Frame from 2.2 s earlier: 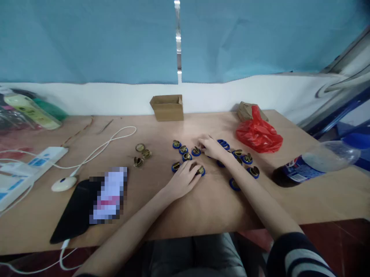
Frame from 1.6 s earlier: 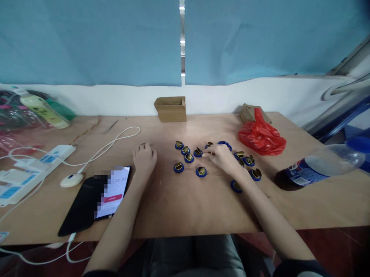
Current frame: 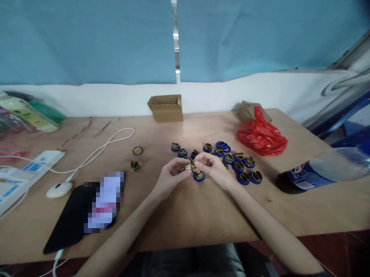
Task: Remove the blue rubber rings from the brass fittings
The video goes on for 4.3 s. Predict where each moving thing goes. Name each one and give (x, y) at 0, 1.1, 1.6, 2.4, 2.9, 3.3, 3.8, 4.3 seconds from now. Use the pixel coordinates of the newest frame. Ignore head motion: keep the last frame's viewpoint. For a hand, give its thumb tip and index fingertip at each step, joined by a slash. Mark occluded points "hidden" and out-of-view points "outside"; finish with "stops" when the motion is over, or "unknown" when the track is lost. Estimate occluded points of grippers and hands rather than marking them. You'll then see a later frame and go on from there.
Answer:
round hinged brass fitting: (190, 166) (188, 171) (185, 179) (188, 175) (190, 175) (192, 175) (194, 175) (189, 170)
left hand: (191, 171)/(189, 164) (184, 171)/(183, 167) (182, 181)/(180, 177) (186, 176)/(183, 172) (187, 176)/(185, 171) (189, 176)/(188, 170) (192, 177)/(192, 168) (193, 173)/(194, 164)
right hand: (194, 163)/(195, 163) (188, 181)/(190, 179) (189, 187)/(187, 189) (193, 176)/(192, 171) (194, 177)/(192, 167) (195, 178)/(192, 168) (229, 144)/(225, 142) (229, 148)/(224, 146)

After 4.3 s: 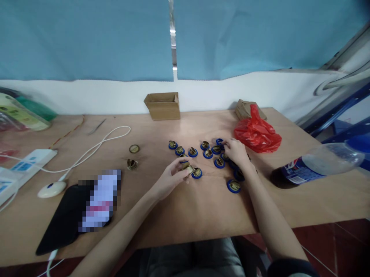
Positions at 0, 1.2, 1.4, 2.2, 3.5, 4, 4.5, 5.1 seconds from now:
blue rubber ring: (220, 142) (188, 163) (189, 161) (188, 163) (190, 160) (189, 162) (191, 163) (191, 168)
left hand: (191, 170)/(192, 161) (190, 171)/(185, 158) (188, 169)/(187, 154) (186, 164)/(189, 158) (189, 165)/(190, 169) (189, 168)/(190, 170) (191, 168)/(191, 173) (187, 165)/(187, 175)
right hand: (226, 145)/(221, 144) (187, 171)/(184, 158) (190, 168)/(185, 155) (192, 165)/(190, 160) (195, 162)/(188, 154) (195, 169)/(187, 157) (196, 164)/(189, 158) (196, 163)/(188, 161)

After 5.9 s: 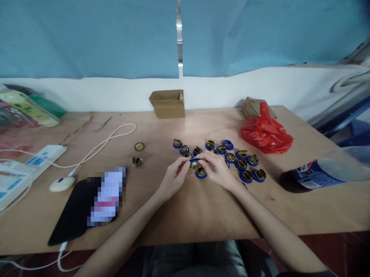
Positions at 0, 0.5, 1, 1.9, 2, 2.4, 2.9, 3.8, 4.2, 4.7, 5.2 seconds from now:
round hinged brass fitting: (194, 165) (188, 160) (188, 164) (189, 164) (188, 164) (167, 153) hidden hidden (167, 154) stops
round hinged brass fitting: (137, 162) (137, 162) (137, 162) (137, 162) (137, 162) (137, 162) (137, 162) (163, 152) (177, 159) (183, 156) (190, 160)
blue rubber ring: (194, 162) (188, 160) (188, 164) (189, 164) (188, 164) (168, 152) (167, 156) stops
blue rubber ring: (227, 143) (227, 143) (227, 143) (227, 143) (227, 143) (230, 143) (227, 136) (210, 146) (193, 161) (194, 162) (191, 161)
left hand: (190, 163)/(193, 163) (192, 165)/(187, 156) (195, 170)/(185, 157) (194, 169)/(187, 158) (193, 168)/(187, 157) (176, 153)/(169, 145) (169, 152)/(164, 146) (168, 147)/(166, 143) (185, 158)/(184, 154) (188, 164)/(186, 152) (191, 167)/(191, 151)
right hand: (200, 159)/(193, 162) (196, 164)/(191, 164) (235, 142)/(231, 139) (226, 149)/(226, 146) (227, 148)/(227, 146) (231, 145)/(228, 142) (229, 140)/(224, 135) (209, 151)/(205, 149) (192, 169)/(191, 160) (191, 169)/(192, 153) (190, 168)/(188, 153)

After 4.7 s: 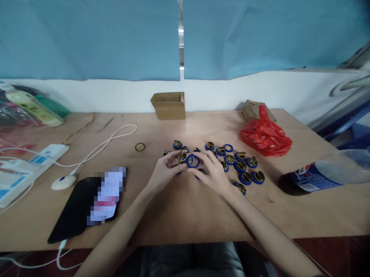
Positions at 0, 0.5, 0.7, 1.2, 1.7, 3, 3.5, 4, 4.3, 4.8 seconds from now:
round hinged brass fitting: (182, 157) (190, 161) (190, 161) (192, 163) (189, 163) (188, 162) (191, 159) (191, 158) (188, 161) (186, 158)
blue rubber ring: (193, 162) (190, 161) (190, 161) (192, 162) (189, 162) (188, 161) (191, 159) (191, 158) (189, 158) (187, 158)
left hand: (188, 165)/(185, 152) (190, 167)/(190, 151) (186, 164)/(189, 151) (187, 164)/(191, 152) (185, 162)/(188, 154) (184, 158)/(187, 152) (189, 163)/(191, 154) (190, 165)/(188, 155) (183, 157)/(188, 152) (189, 164)/(185, 153)
right hand: (190, 170)/(191, 154) (189, 168)/(188, 154) (190, 169)/(187, 155) (189, 170)/(188, 157) (195, 161)/(189, 158) (194, 164)/(192, 165) (197, 160)/(199, 168) (195, 162)/(195, 167) (198, 161)/(195, 161) (228, 143)/(225, 141)

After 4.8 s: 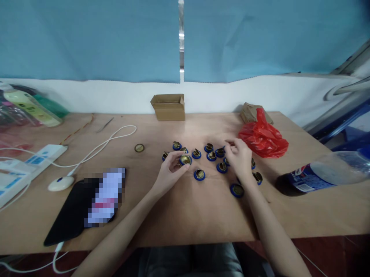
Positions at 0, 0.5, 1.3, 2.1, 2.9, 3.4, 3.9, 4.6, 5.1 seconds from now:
round hinged brass fitting: (185, 159) (189, 166) (187, 164) (185, 163) (185, 163) (153, 153) (156, 154) stops
round hinged brass fitting: (139, 148) (139, 148) (139, 148) (139, 148) (139, 148) (139, 148) (139, 148) (150, 144) (187, 159)
blue rubber ring: (186, 159) (189, 166) (187, 164) (186, 163) (185, 163) (153, 154) (156, 155) stops
blue rubber ring: (227, 150) (227, 150) (227, 136) (191, 162) (192, 162) (196, 157) (196, 158) (194, 158) (192, 159)
left hand: (188, 165)/(184, 155) (193, 172)/(190, 160) (192, 170)/(189, 159) (193, 171)/(186, 158) (191, 171)/(188, 157) (158, 155)/(154, 149) (154, 148)/(150, 144) (158, 145)/(148, 139) (190, 164)/(186, 153)
right hand: (227, 145)/(223, 143) (228, 151)/(224, 147) (230, 144)/(228, 134) (197, 167)/(189, 165) (194, 166)/(194, 160) (197, 163)/(198, 156) (196, 164)/(196, 157) (195, 164)/(195, 156) (193, 162)/(189, 152)

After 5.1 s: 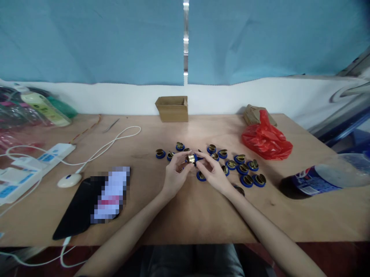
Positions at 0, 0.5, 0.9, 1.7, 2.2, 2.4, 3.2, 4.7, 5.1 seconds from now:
round hinged brass fitting: (190, 158) (191, 160) (197, 159) (195, 162) (196, 161) (196, 162) (196, 164) (193, 161) (196, 161)
left hand: (193, 164)/(189, 154) (194, 166)/(192, 154) (193, 164)/(193, 154) (189, 162)/(192, 159) (196, 167)/(194, 157) (196, 168)/(194, 157) (193, 163)/(194, 161) (191, 162)/(185, 167) (196, 167)/(190, 156)
right hand: (196, 163)/(193, 153) (195, 165)/(192, 154) (197, 164)/(195, 153) (200, 160)/(196, 158) (201, 160)/(199, 157) (201, 161)/(198, 157) (200, 161)/(196, 160) (195, 168)/(197, 167) (201, 159)/(200, 164)

